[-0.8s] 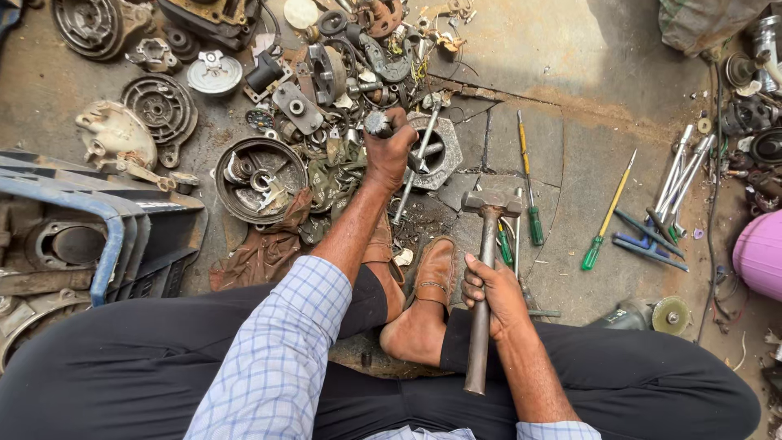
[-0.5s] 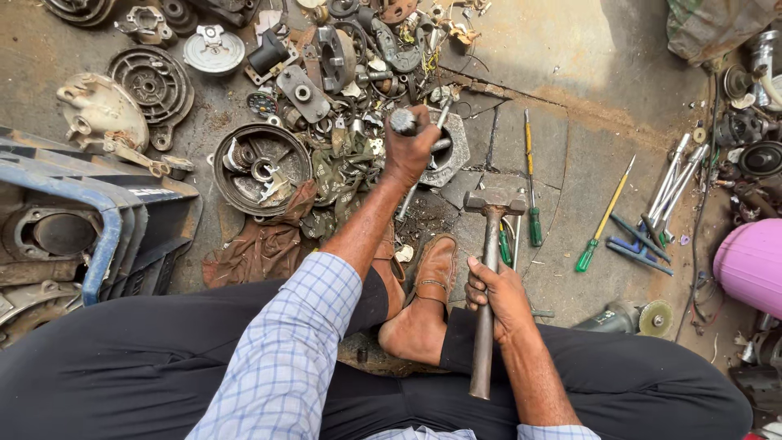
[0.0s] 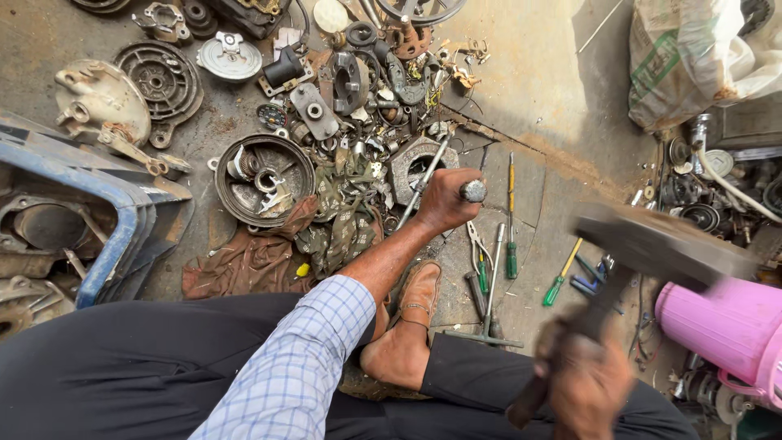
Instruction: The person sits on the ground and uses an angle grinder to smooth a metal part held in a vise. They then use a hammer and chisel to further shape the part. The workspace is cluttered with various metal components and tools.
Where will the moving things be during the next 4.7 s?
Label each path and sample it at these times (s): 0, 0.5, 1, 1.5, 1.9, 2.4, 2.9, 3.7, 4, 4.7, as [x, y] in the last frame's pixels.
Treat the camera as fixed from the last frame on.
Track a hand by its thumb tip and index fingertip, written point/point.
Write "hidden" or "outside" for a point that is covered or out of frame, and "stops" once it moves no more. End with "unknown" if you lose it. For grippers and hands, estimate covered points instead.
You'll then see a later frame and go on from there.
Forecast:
steel-handled hammer: [601, 306] [522, 275] [506, 268] [488, 265] [466, 256] stops
steel chisel with mushroomed head: [466, 192] [464, 191] [384, 115] [373, 110] [402, 70] [329, 209] [334, 223] [395, 186] [449, 155] [489, 207]
long metal shaft with collar: [424, 180] [424, 180] [424, 180] [424, 180] [424, 180] [435, 174] [441, 181] [414, 185] [412, 195] [423, 171]
left hand: [473, 191]/[479, 184] [473, 193]/[475, 180] [417, 109]/[401, 124] [401, 106]/[389, 119] [445, 57]/[426, 77] [393, 183]/[358, 214] [394, 205]/[360, 233] [439, 181]/[407, 207] [478, 148]/[474, 146] [519, 174]/[504, 196]
right hand: [586, 332]/[574, 314] [524, 290]/[513, 306] [488, 260]/[492, 271] [474, 260]/[479, 270] [454, 256]/[484, 256] [445, 207]/[446, 212] [427, 228]/[424, 227] [394, 238]/[401, 236] [421, 242]/[426, 239] [407, 226]/[407, 221]

